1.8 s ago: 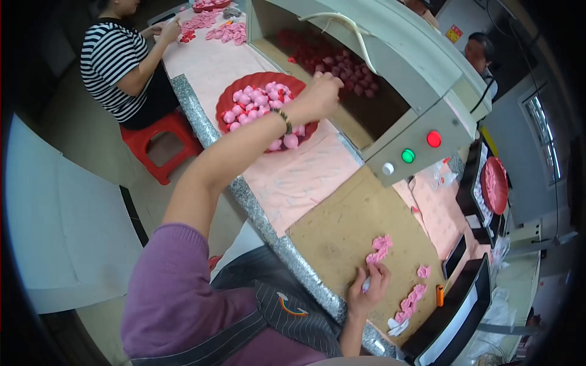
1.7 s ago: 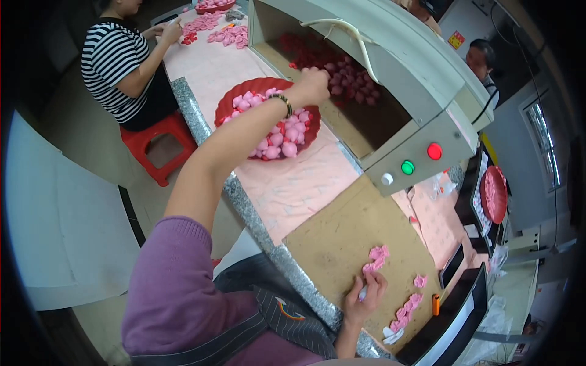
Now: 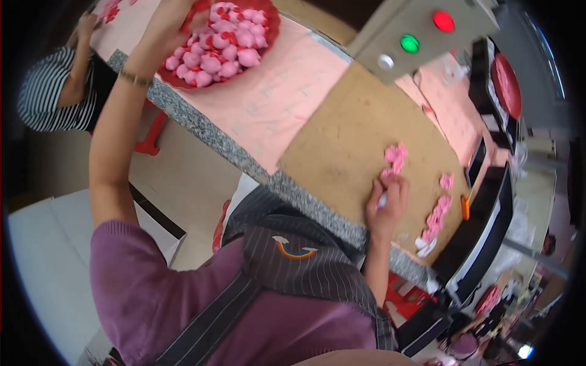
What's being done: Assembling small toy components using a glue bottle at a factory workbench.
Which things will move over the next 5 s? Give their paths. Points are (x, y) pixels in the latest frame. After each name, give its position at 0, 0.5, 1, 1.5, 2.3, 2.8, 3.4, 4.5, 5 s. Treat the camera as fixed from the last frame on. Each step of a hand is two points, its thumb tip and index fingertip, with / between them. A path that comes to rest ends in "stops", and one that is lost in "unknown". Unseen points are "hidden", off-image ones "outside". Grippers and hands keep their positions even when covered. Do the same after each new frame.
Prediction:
white glue bottle with purple nozzle: (382, 200) (399, 200) (411, 190) (409, 196) (377, 210) (390, 213) (388, 214) (380, 219) (378, 223)
handful of small red toy feet: (196, 17) (270, 73) (339, 141) (362, 155) stops
pink toy half shell: hidden (387, 179) (388, 179) (374, 161) (354, 193) (351, 189) (347, 191) (355, 197) (350, 194)
red toy feet piece: hidden hidden hidden hidden (372, 183) (372, 183) (370, 193) (363, 194) (361, 195)
left hand: outside (367, 171)/(364, 162) (382, 181)/(385, 174) (372, 167)/(381, 162) (350, 201)/(362, 184) (347, 201)/(357, 181) (349, 188)/(353, 178) (352, 200)/(358, 193) (353, 199)/(363, 187)
right hand: (383, 182)/(386, 180) (388, 183)/(390, 182) (398, 173)/(400, 171) (397, 179)/(398, 174) (357, 200)/(363, 192) (371, 201)/(376, 196) (364, 199)/(374, 195) (364, 197)/(366, 199) (362, 209)/(366, 200)

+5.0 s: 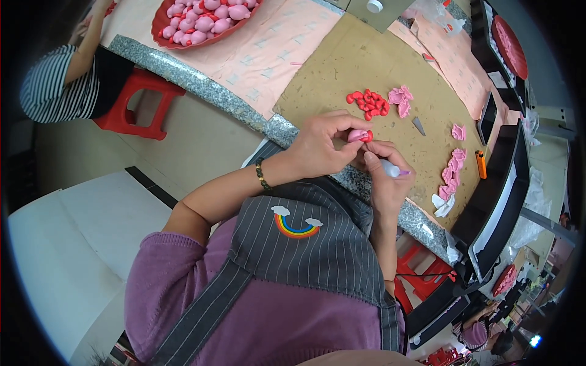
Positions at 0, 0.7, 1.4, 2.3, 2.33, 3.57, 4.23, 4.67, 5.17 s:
white glue bottle with purple nozzle: (390, 168) (392, 174) (392, 174) (409, 176) (409, 178) (399, 178) stops
pink toy half shell: (356, 135) (367, 148) stops
red toy feet piece: (368, 136) (354, 145) stops
left hand: (359, 141)/(369, 126) (359, 152)/(366, 125) (359, 154)/(365, 109) (359, 147)/(368, 133) (359, 147)/(368, 133) (358, 152)/(369, 139) stops
right hand: (370, 152)/(374, 143) (371, 152)/(372, 145) (372, 150)/(374, 146) (399, 175)/(410, 168) (400, 176)/(411, 170) (386, 175)/(398, 171) (388, 175)/(401, 171) stops

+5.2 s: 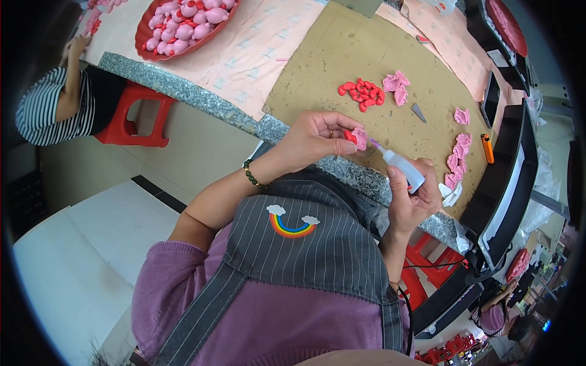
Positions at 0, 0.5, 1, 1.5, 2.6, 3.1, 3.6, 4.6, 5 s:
white glue bottle with purple nozzle: (404, 171) (403, 171) (402, 173) (402, 174) (401, 175) (401, 175) (403, 179) (440, 171) (462, 120)
pink toy half shell: (360, 138) (357, 130) (357, 128) hidden (357, 129) stops
right hand: (391, 166)/(403, 164) (391, 167)/(402, 164) (390, 167)/(402, 166) (390, 168)/(402, 168) (388, 169)/(400, 169) (387, 170)/(400, 168) (389, 177)/(402, 171) (429, 161)/(439, 160) (461, 113)/(465, 108)

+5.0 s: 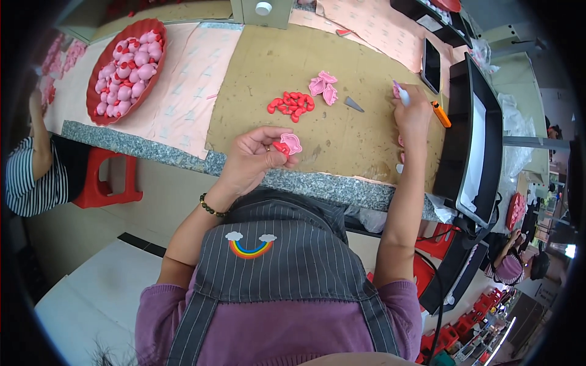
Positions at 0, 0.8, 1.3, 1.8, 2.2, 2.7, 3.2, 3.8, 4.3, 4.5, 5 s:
white glue bottle with purple nozzle: (404, 97) (343, 166) (357, 154) (361, 158) (350, 176) (348, 178) (346, 180) (343, 180) (335, 179) (331, 187) (331, 188)
pink toy half shell: (291, 143) (305, 133) (313, 146) (311, 143) (313, 149) (313, 152) (312, 153) (312, 155) (309, 161) (306, 165) (305, 165)
red toy feet piece: (281, 148) (295, 137) (305, 150) (302, 144) (307, 153) (309, 156) (309, 158) (310, 160) (313, 162) (310, 167) (310, 167)
pink toy half shell: (397, 91) (316, 140) (327, 140) (332, 145) (319, 156) (318, 158) (317, 158) (315, 159) (315, 163) (311, 166) (311, 167)
left hand: (284, 156)/(289, 132) (298, 141)/(305, 125) (305, 154)/(310, 132) (303, 151)/(312, 135) (307, 159)/(312, 139) (312, 166)/(318, 144) (313, 166)/(318, 145) (314, 168)/(318, 147) (307, 164)/(310, 152) (302, 168)/(305, 153) (302, 167)/(304, 155)
right hand: (401, 91)/(403, 83) (324, 154)/(324, 147) (330, 147)/(334, 134) (330, 154)/(337, 139) (323, 165)/(330, 153) (320, 165)/(327, 154) (320, 164)/(327, 155) (319, 164)/(325, 156) (300, 174)/(317, 149) (297, 178)/(314, 155) (298, 177)/(314, 155)

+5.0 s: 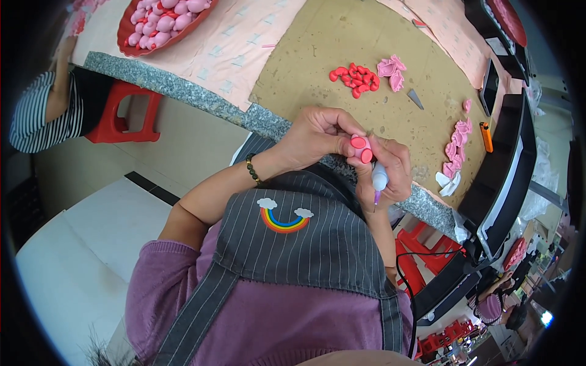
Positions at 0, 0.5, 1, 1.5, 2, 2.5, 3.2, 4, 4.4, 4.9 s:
white glue bottle with purple nozzle: (379, 178) (380, 177) (384, 164) (382, 170) (393, 160) (385, 160) (382, 168) (368, 170) (391, 133) (400, 97)
pink toy half shell: (358, 146) (359, 146) (356, 138) (356, 139) (366, 136) (358, 138) (357, 148) (345, 140) (328, 90) (155, 14)
red toy feet piece: (363, 149) (363, 149) (357, 134) (357, 136) (375, 131) (351, 134) hidden hidden hidden hidden
pink toy half shell: (366, 150) (367, 150) (367, 143) (365, 146) (372, 140) (366, 141) (363, 151) (353, 144) (335, 91) (157, 16)
left hand: (354, 147)/(358, 134) (354, 147)/(358, 135) (353, 142)/(364, 123) (350, 145)/(360, 131) (361, 156)/(373, 129) (353, 141)/(372, 128) (347, 146)/(366, 138) (341, 144)/(355, 134) (328, 94)/(331, 81) outside
right hand: (347, 156)/(371, 139) (349, 155)/(372, 138) (349, 150)/(372, 129) (351, 150)/(369, 136) (369, 145)/(374, 130) (352, 152)/(371, 127) (350, 154)/(365, 139) (337, 156)/(362, 151) (368, 119)/(377, 116) (395, 91)/(402, 73)

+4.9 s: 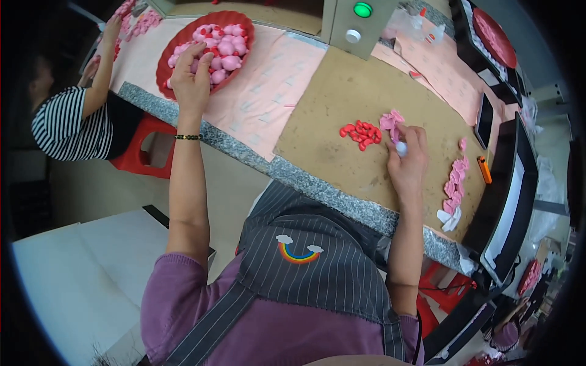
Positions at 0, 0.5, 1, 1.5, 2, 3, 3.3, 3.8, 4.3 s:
white glue bottle with purple nozzle: (401, 148) (389, 181) (390, 145) (391, 182) (389, 193) (389, 194) (391, 200) (394, 197) (396, 196)
pink toy half shell: (395, 134) (370, 153) (341, 151) (352, 162) (355, 170) (363, 174) (367, 180) stops
red toy feet piece: hidden hidden hidden (370, 165) (364, 175) (356, 178) stops
left hand: (211, 54)/(202, 43) (348, 157)/(356, 139) (340, 159)/(346, 140) (350, 168)/(356, 148) (352, 176)/(360, 160) (359, 183)/(364, 153) (360, 188)/(364, 150) (364, 185)/(369, 147) (359, 188)/(366, 170)
right hand: (397, 143)/(402, 126) (377, 160)/(380, 156) (386, 140)/(390, 135) (365, 172)/(375, 161) (362, 182)/(368, 167) (372, 180)/(374, 171) (370, 183)/(373, 177) stops

